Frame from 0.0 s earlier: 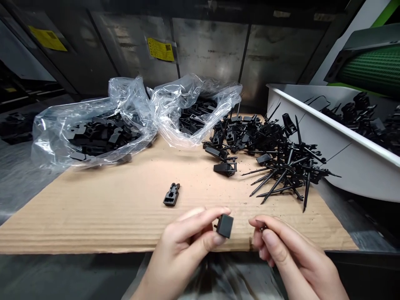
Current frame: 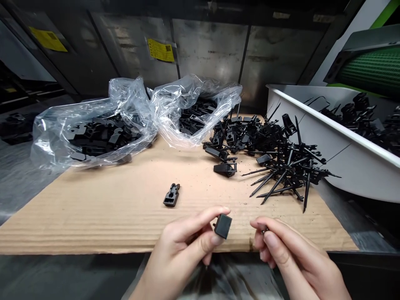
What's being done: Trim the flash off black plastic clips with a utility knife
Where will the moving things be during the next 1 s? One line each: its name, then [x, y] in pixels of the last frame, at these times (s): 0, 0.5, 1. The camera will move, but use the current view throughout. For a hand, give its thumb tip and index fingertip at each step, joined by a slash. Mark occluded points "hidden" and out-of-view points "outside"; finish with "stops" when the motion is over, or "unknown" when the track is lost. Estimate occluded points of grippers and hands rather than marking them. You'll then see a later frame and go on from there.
utility knife: [264, 229] [246, 223] [242, 224]
left hand: [226, 230]/[232, 213] [222, 224]/[230, 215] [224, 229]/[235, 229]
right hand: [261, 249]/[251, 234] [253, 236]/[243, 224] [249, 237]/[238, 224]

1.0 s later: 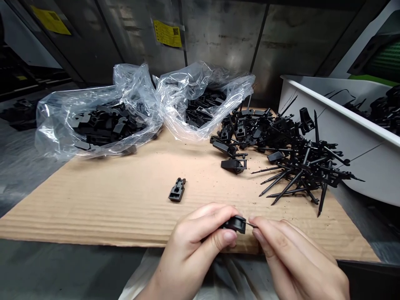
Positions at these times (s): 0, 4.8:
black plastic clip: [177, 190] [242, 236]
left hand: [233, 230]/[246, 232] [246, 241]/[255, 230]

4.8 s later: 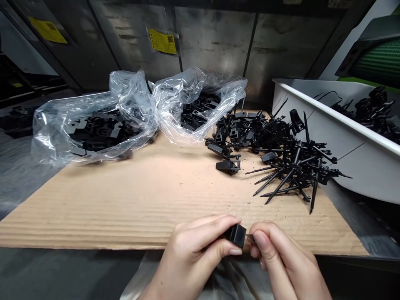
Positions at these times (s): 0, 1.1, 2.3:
utility knife: hidden [265, 233] [245, 228]
black plastic clip: [235, 235] [233, 223] [226, 225]
left hand: [239, 240]/[247, 229] [234, 229]/[242, 223] [230, 230]/[241, 227]

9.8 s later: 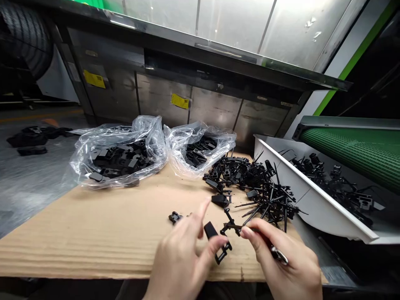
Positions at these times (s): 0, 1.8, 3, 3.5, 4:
utility knife: [277, 253] [239, 252] [245, 253] [244, 262] [239, 256]
black plastic sprue: [232, 223] [279, 179] stops
long black plastic clip: [216, 240] [227, 246] [227, 253] [228, 256] [224, 250]
left hand: [211, 224]/[206, 197] [221, 254]/[226, 250] [218, 252]/[227, 255] [218, 256]/[228, 258] [216, 238]/[223, 250]
right hand: [247, 231]/[243, 231] [247, 259]/[237, 251] [252, 260]/[241, 260] [253, 265]/[241, 262] [246, 266]/[240, 257]

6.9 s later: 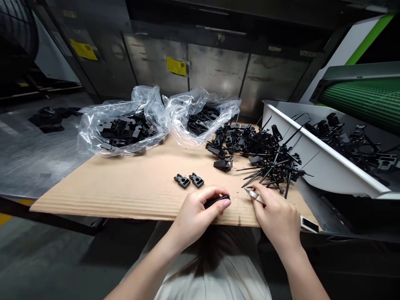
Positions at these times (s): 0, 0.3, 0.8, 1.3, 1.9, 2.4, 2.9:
utility knife: [255, 196] [258, 201] hidden hidden [233, 209] [238, 208] [231, 211]
left hand: [228, 202]/[230, 199] [227, 201]/[229, 201] [218, 195]/[220, 197] [218, 198]/[221, 198] [220, 197]/[220, 202] [226, 191]/[224, 199] [222, 191]/[219, 200]

